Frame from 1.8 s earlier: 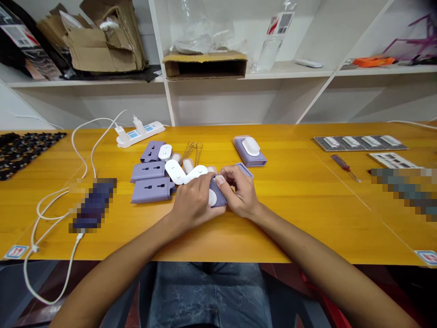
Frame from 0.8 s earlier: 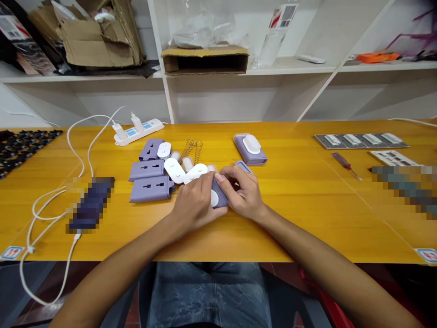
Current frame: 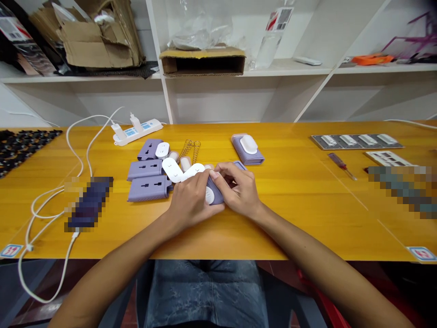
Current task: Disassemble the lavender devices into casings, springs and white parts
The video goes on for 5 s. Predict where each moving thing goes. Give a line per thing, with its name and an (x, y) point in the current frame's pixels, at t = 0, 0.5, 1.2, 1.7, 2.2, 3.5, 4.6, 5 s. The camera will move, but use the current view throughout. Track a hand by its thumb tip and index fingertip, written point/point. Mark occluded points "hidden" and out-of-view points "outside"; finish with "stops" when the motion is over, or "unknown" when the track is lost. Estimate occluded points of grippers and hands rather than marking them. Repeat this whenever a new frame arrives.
lavender perforated casing: (214, 191) (213, 194) (207, 197) (210, 196) (206, 192) (204, 192) (204, 192) (199, 191)
white oval brush head: (209, 195) (207, 200) (199, 215) (199, 212) (197, 206) (196, 206) (196, 205) (195, 199)
white cylindrical roller: hidden hidden hidden (227, 179) (227, 169) (231, 172) (225, 173) (225, 173)
lavender end cap: (240, 166) (240, 166) (240, 166) hidden hidden (225, 167) (233, 166) (237, 165)
left hand: (218, 197)/(213, 177) (219, 203)/(220, 174) (221, 198)/(211, 183) (220, 195)/(206, 179) (216, 187)/(206, 175) (215, 185)/(206, 174) (214, 184)/(205, 174) (212, 173)/(199, 168)
right hand: (213, 175)/(213, 176) (214, 180)/(211, 178) (215, 189)/(209, 188) (234, 169)/(232, 166) (226, 160)/(228, 162) (225, 163)/(222, 165) (223, 164)/(224, 169) (208, 200)/(204, 176)

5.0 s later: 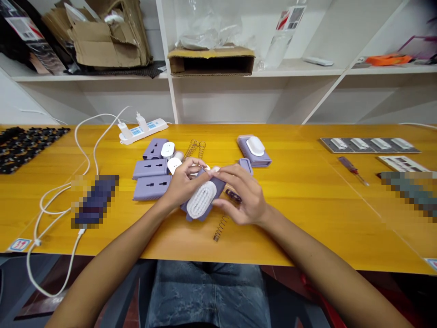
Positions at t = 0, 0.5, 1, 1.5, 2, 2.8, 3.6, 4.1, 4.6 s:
lavender perforated casing: (206, 191) (199, 189) (204, 181) (205, 177) (210, 177) (219, 172) stops
white oval brush head: (201, 200) (200, 191) (204, 185) (214, 177) (222, 169) (230, 162) (225, 162) stops
left hand: (218, 173)/(205, 169) (208, 160)/(196, 162) (202, 157)/(210, 167) (200, 155)/(216, 159) (195, 156)/(223, 177) (207, 162)/(210, 174) (206, 161)/(218, 175) stops
right hand: (214, 201)/(211, 176) (197, 214)/(201, 173) (205, 207)/(212, 173) (209, 200)/(218, 161) (219, 180)/(222, 158) (234, 167)/(225, 156) (234, 176)/(217, 154) (233, 178)/(222, 152) (233, 177)/(223, 153)

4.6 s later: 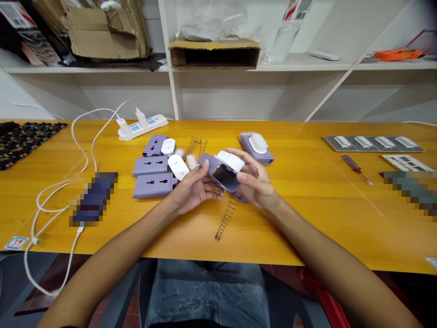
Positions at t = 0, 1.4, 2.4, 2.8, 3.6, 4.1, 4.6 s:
lavender perforated casing: (219, 172) (210, 163) (217, 165) (220, 166) (220, 167) (215, 164) (214, 163)
white oval brush head: (230, 162) (219, 172) (229, 173) (232, 175) (232, 176) (227, 175) (234, 174)
left hand: (211, 160)/(222, 172) (207, 157)/(215, 151) (221, 178)/(216, 148) (225, 184)/(219, 150) (226, 182)/(223, 151) (220, 175)/(218, 148) (220, 176)/(214, 147)
right hand: (236, 176)/(225, 150) (207, 195)/(222, 149) (214, 186)/(225, 165) (215, 188)/(228, 166) (217, 188)/(226, 166) (216, 186)/(224, 170) (225, 177)/(227, 167)

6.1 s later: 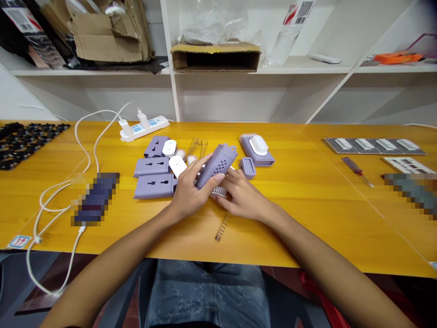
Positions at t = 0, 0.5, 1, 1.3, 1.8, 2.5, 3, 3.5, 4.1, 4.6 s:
lavender perforated casing: (216, 166) (223, 173) (208, 163) (219, 171) (233, 172) (228, 161) (206, 144) (207, 145) (210, 149) (223, 161)
left hand: (221, 177)/(215, 155) (224, 185)/(225, 160) (201, 159)/(213, 159) (218, 169)/(216, 155) (220, 168)/(211, 175) (210, 159)/(204, 171) (189, 143)/(192, 160) (191, 143)/(195, 162) (198, 147)/(191, 161) (215, 164)/(205, 176)
right hand: (215, 194)/(209, 186) (215, 196)/(211, 189) (216, 189)/(223, 156) (228, 184)/(220, 159) (236, 176)/(229, 177) (254, 162)/(238, 172) (247, 159)/(242, 159) (242, 168)/(237, 167) (230, 174)/(229, 149) (229, 174)/(226, 146)

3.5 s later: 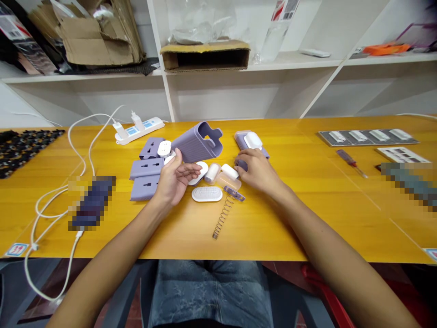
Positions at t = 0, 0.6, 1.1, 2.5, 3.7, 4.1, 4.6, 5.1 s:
lavender perforated casing: (197, 144) (200, 148) (214, 160) hidden (257, 150) stops
lavender end cap: (242, 165) (241, 165) (241, 165) (241, 165) (232, 165) stops
left hand: (183, 143)/(189, 162) (190, 147)/(185, 161) (208, 163)/(199, 176) (206, 164)/(202, 155) (222, 190)/(223, 186) (224, 193)/(226, 194) (224, 193)/(223, 197) (223, 193)/(222, 197)
right hand: (238, 166)/(233, 165) (224, 172)/(222, 147) (224, 172)/(219, 145) unknown

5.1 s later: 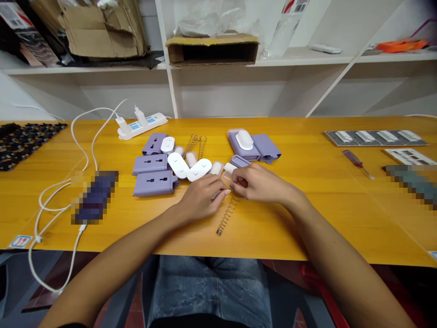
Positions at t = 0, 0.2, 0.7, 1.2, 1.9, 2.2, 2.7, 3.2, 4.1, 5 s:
metal coil spring: (227, 215) (227, 216) (223, 215) (221, 211) (219, 214) (216, 211) (216, 206) (217, 189) (216, 195) (215, 190)
small lavender pusher plate: (238, 190) (238, 191) (236, 187) (232, 182) (231, 182) (230, 183) (228, 175) (229, 177) stops
left hand: (227, 191)/(226, 195) (229, 192)/(226, 196) (236, 201)/(229, 201) (230, 195)/(227, 194) (230, 195)/(226, 196) (231, 195)/(226, 195) (229, 190)/(223, 191) (226, 186)/(225, 182) (225, 192)/(220, 197) (221, 193)/(218, 197)
right hand: (237, 186)/(242, 189) (237, 186)/(243, 190) (232, 181)/(239, 185) (229, 176)/(236, 181) (227, 177)/(227, 183) (228, 174)/(228, 181) (225, 173)/(223, 176) (225, 179)/(224, 174) (225, 173)/(226, 174) (224, 173)/(230, 174)

